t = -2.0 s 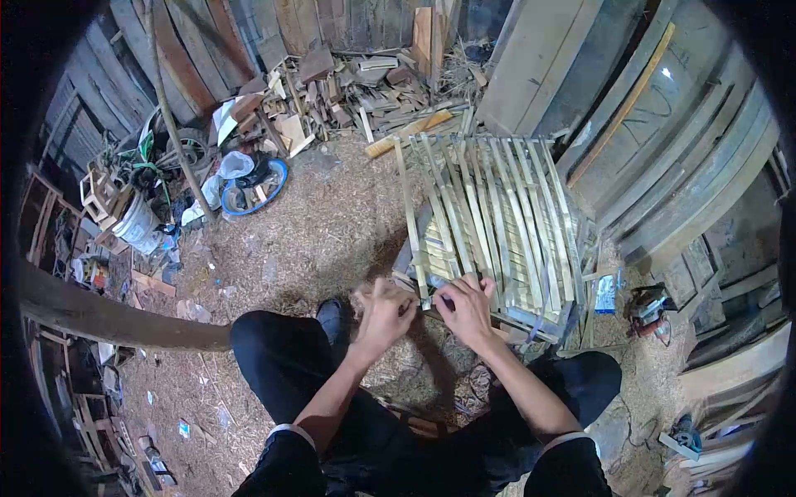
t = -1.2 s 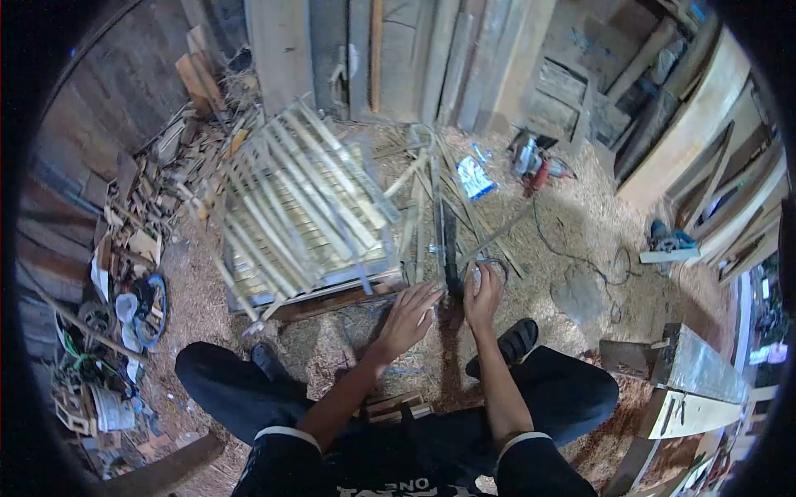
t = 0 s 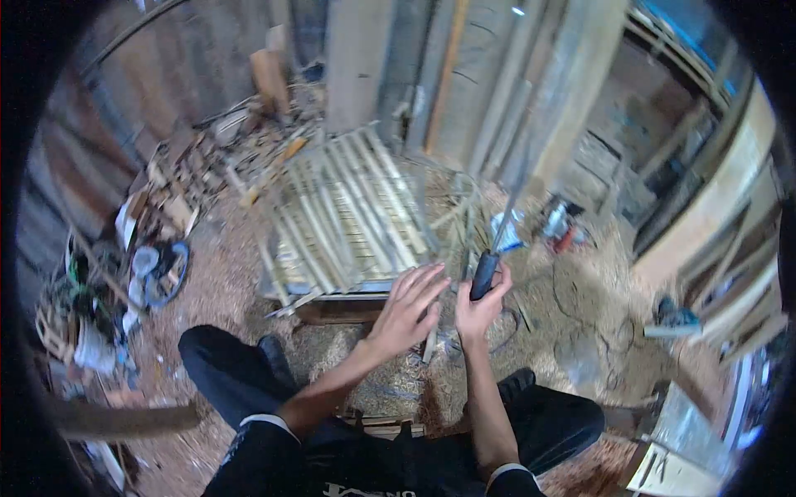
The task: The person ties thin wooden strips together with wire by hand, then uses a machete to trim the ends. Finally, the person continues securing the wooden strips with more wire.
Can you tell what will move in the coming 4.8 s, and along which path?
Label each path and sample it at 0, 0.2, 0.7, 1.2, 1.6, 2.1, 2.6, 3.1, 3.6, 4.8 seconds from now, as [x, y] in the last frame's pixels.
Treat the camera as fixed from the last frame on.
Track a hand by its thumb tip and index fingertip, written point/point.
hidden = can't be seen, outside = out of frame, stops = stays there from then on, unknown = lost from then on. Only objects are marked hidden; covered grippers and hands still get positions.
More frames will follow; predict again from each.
black-handled machete: [501, 232] [407, 242] [292, 309] [292, 314] [296, 315] [295, 317] stops
left hand: [435, 306]/[446, 278] [313, 297]/[312, 266] [276, 319]/[274, 306] [280, 315]/[281, 310] [281, 314]/[282, 310] [289, 315]/[295, 319] [284, 314]/[294, 318] [283, 311]/[294, 319] [285, 313]/[295, 318] [284, 301]/[292, 305]
right hand: [468, 280]/[501, 261] [380, 289]/[400, 260] [309, 355]/[313, 303] [310, 363]/[314, 312] [320, 362]/[316, 320] [315, 362]/[318, 321] [316, 367]/[325, 328] stops

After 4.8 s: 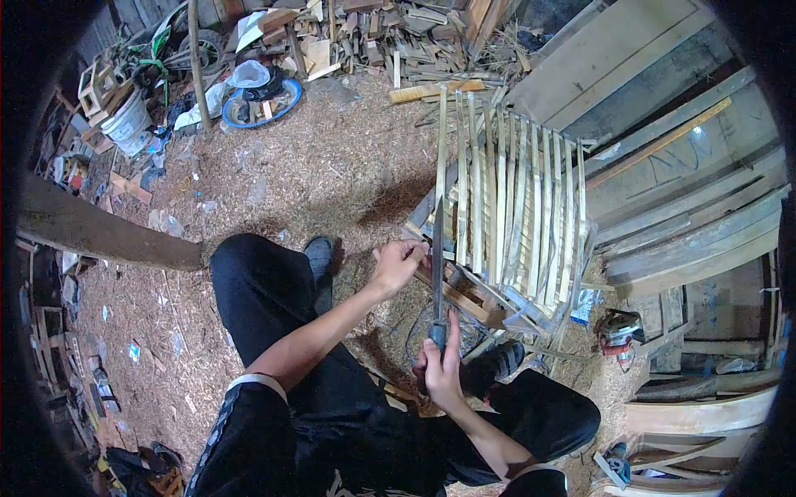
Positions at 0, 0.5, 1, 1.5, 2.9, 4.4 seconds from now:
left hand: [425, 247]/[426, 254] [425, 244]/[429, 259] [422, 241]/[424, 253] [415, 241]/[420, 258] [418, 238]/[417, 258] [437, 258]/[436, 240]

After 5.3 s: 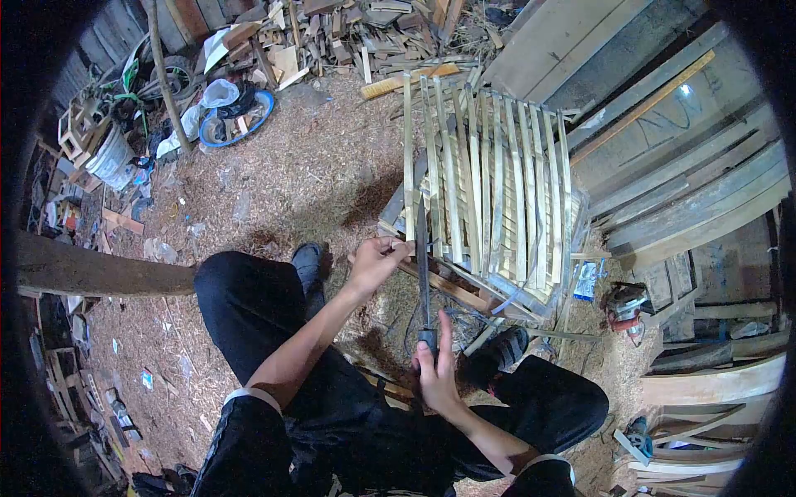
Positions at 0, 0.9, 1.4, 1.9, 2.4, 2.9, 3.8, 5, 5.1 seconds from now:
black-handled machete: [424, 286] [416, 280] [417, 276] [415, 286] [419, 274] [425, 268] [467, 265] [461, 263] [460, 263]
left hand: [409, 242]/[412, 248] [406, 242]/[409, 243] [404, 243]/[407, 247] [406, 242]/[409, 242] [405, 241]/[410, 245] [409, 239]/[408, 246] [422, 254]/[421, 245] [416, 247]/[411, 242] [412, 246]/[409, 241]
right hand: [421, 343]/[445, 310] [407, 331]/[437, 299] [409, 328]/[438, 296] [406, 342]/[436, 309] [409, 324]/[434, 301] [421, 320]/[446, 294] [456, 318]/[478, 292] [448, 317]/[473, 289] [448, 318]/[473, 289]

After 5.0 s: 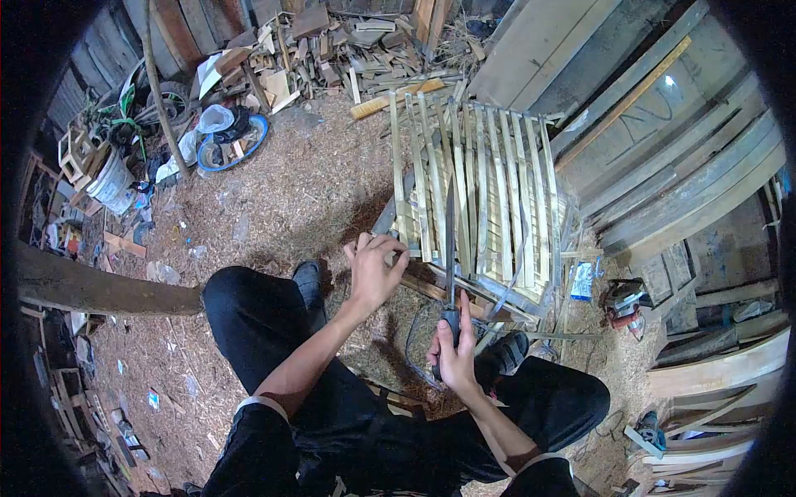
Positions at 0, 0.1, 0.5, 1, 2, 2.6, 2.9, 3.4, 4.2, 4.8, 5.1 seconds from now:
black-handled machete: [450, 268] [450, 269] [447, 271] [445, 269] [441, 269] [439, 269] [438, 270] [434, 269] [465, 260] [585, 320] [583, 282]
left hand: [407, 257]/[403, 252] [403, 256]/[400, 251] [394, 251]/[390, 248] [387, 246]/[384, 243] [393, 256]/[390, 248] [401, 267]/[400, 246] [398, 267]/[402, 249] [387, 272]/[406, 253] [421, 277]/[427, 255] [518, 356]/[534, 349] [511, 316]/[529, 306]
right hand: [440, 320]/[464, 293] [441, 322]/[464, 293] [438, 321]/[462, 293] [438, 319]/[460, 291] [433, 320]/[455, 290] [432, 321]/[453, 291] [430, 322]/[452, 292] [427, 321]/[450, 292] [449, 313]/[489, 284] [558, 346]/[591, 343] [562, 317]/[599, 307]

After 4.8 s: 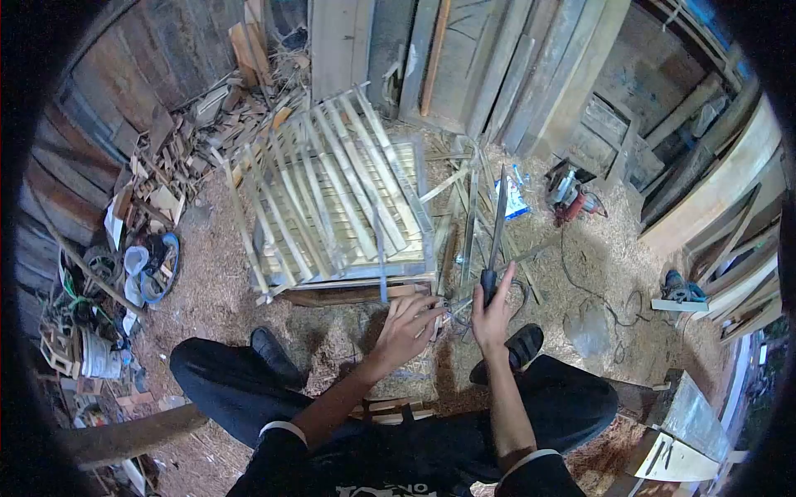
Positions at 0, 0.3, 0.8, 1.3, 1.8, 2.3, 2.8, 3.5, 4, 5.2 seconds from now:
black-handled machete: [496, 242] [453, 211] [378, 196] [364, 192] stops
left hand: [431, 321]/[442, 307] [390, 291]/[398, 272] [357, 270]/[359, 249] [293, 295]/[275, 263] [280, 298]/[277, 287] [278, 305]/[273, 286] [282, 298]/[278, 286] stops
right hand: [478, 286]/[516, 262] [444, 261]/[484, 225] [387, 237]/[401, 188] [346, 242]/[342, 209] [293, 295]/[291, 284] [299, 300]/[288, 282] [296, 295]/[287, 286] [289, 292]/[287, 279] stops

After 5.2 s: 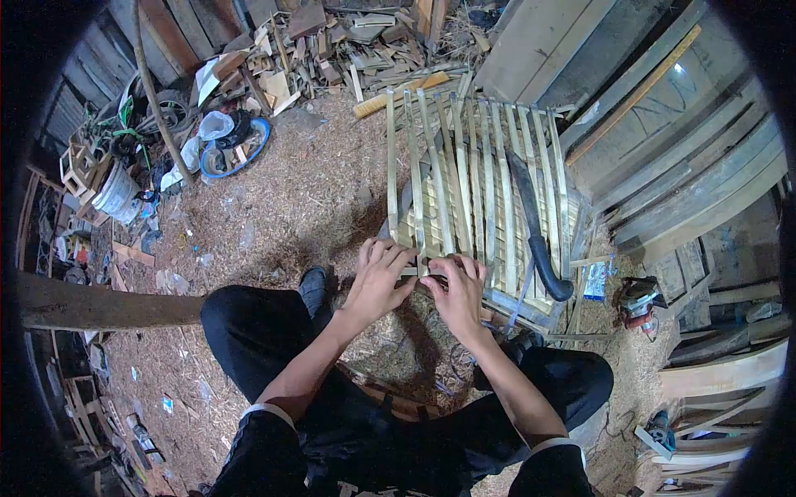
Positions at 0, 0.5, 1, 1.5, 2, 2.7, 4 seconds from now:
long flat gray tie wire: [525, 286] [526, 292] [526, 299] [490, 300] [468, 264] [469, 310] [454, 325]
left hand: [412, 278]/[416, 264] [427, 288]/[437, 262] [493, 307]/[508, 289] [467, 291]/[483, 279] [403, 267]/[408, 253] [428, 267]/[426, 250] [451, 301]/[457, 294]
right hand: [423, 279]/[434, 262] [484, 283]/[492, 265] [527, 300]/[535, 280] [499, 315]/[504, 295] [511, 271]/[520, 265] [462, 283]/[456, 283] [484, 267]/[485, 255]

